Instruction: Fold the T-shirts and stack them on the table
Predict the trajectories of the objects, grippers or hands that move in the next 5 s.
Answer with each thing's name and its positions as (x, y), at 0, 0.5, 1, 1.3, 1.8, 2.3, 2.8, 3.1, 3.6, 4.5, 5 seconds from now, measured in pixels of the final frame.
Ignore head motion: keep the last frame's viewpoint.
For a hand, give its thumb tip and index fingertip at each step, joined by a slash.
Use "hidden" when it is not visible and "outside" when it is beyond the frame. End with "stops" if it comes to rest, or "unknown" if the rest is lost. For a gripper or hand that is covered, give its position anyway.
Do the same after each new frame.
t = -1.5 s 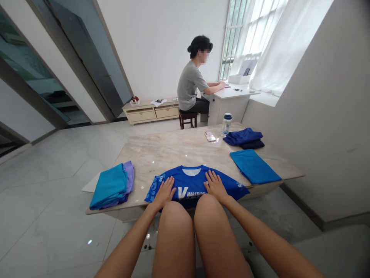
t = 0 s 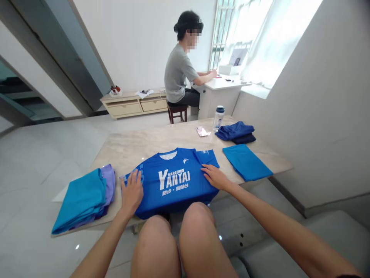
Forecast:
blue Yantai Marathon T-shirt: (173, 181) (174, 181) (175, 182) (174, 182) (171, 181) (173, 182) (183, 182) (181, 182) (185, 180) (178, 173) (172, 159)
left hand: (142, 182)/(142, 173) (145, 177)/(143, 170) (145, 176)/(144, 170) (145, 177)/(144, 170) (145, 177)/(145, 170) (148, 178)/(147, 170) (130, 186)/(127, 189) (135, 181)/(132, 185) (164, 169)/(161, 165) (149, 153)/(147, 154) (138, 136)/(139, 133)
right hand: (205, 173)/(200, 168) (211, 155)/(217, 156) (215, 152)/(218, 156) (212, 155)/(217, 160) (188, 152)/(187, 155) (188, 168)/(188, 159) (215, 166)/(214, 160) (214, 166)/(213, 162) (215, 166)/(214, 161) (195, 142)/(196, 140) (188, 121)/(189, 121)

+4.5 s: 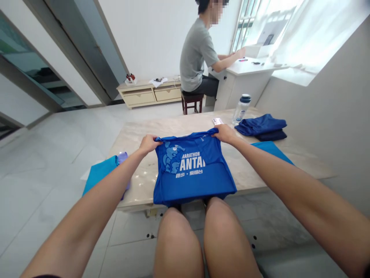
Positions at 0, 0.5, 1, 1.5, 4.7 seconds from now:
blue Yantai Marathon T-shirt: (192, 168) (187, 153) (185, 161) (185, 160) (187, 179)
left hand: (162, 144)/(160, 145) (152, 126)/(153, 123) (166, 180)/(167, 175) (170, 174)/(172, 174) (174, 186)/(173, 191)
right hand: (212, 136)/(213, 134) (207, 111)/(207, 111) (215, 170)/(212, 168) (210, 161)/(207, 163) (172, 155)/(173, 154)

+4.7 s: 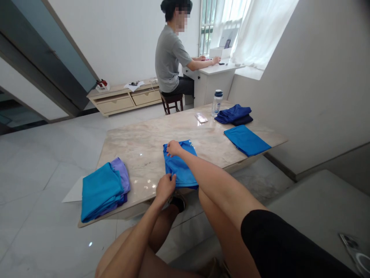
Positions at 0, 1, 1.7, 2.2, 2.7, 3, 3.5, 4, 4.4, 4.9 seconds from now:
blue Yantai Marathon T-shirt: (184, 168) (181, 170) (178, 165) (177, 168) (177, 170) (174, 165) (169, 155) (174, 162) (178, 167) (176, 163)
left hand: (174, 175)/(174, 181) (166, 154)/(163, 155) (165, 154)/(160, 152) (165, 172)/(161, 171) unknown
right hand: (166, 150)/(166, 149) (182, 147)/(181, 144) (195, 143)/(193, 141) (194, 162)/(195, 161) (186, 161)/(190, 160) (184, 148)/(187, 150) (181, 131)/(183, 134) (191, 155)/(196, 155) (188, 156)/(190, 156) (186, 147)/(187, 148)

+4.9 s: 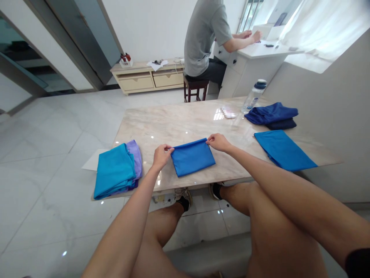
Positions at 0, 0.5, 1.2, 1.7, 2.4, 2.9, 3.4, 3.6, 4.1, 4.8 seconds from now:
blue Yantai Marathon T-shirt: (193, 158) (191, 157) (195, 155) (107, 217) (98, 159) (113, 167) stops
left hand: (173, 149)/(172, 150) (176, 156)/(171, 162) (195, 150)/(182, 153) (85, 224)/(84, 225) (81, 175)/(81, 186) (200, 218)/(199, 212) (198, 212)/(204, 210) (216, 213)/(221, 208) (221, 219)/(225, 207) (223, 228)/(222, 208)
right hand: (207, 143)/(207, 143) (208, 150)/(211, 152) (214, 138)/(212, 139) (201, 149)/(200, 149) (202, 153)/(202, 155) (210, 157)/(213, 159) (265, 233)/(283, 214) (271, 234)/(298, 208) (276, 234)/(293, 206) (269, 232)/(293, 207)

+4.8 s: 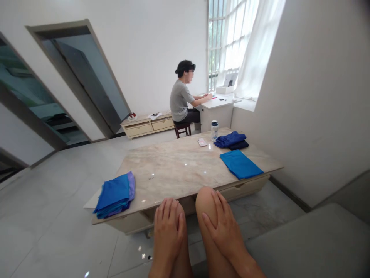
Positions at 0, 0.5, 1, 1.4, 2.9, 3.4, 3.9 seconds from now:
teal-blue T-shirt with small chest logos: (240, 164) (240, 164) (238, 161) (238, 159) (190, 145) (173, 153) (173, 137)
left hand: (177, 213)/(178, 201) (179, 215)/(179, 200) (179, 212)/(179, 197) (182, 216)/(181, 201) (145, 140)/(144, 143) (133, 144)/(133, 147) (98, 117)/(95, 119)
right hand: (205, 212)/(212, 191) (213, 197)/(211, 187) (236, 175)/(238, 173) (238, 166)/(239, 168) (203, 45)/(210, 56) (213, 59)/(214, 66) unknown

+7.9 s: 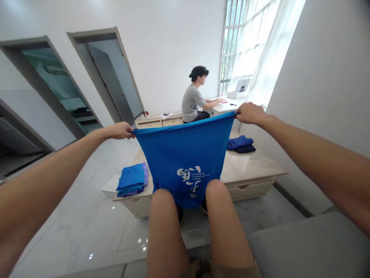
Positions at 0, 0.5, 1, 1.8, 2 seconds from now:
teal-blue T-shirt with small chest logos: (185, 158) (175, 127) (178, 139) (181, 165) (180, 168)
left hand: (134, 137)/(132, 137) (142, 103)/(142, 107) (144, 150)/(143, 152) (152, 190)/(152, 187) (153, 200)/(153, 197)

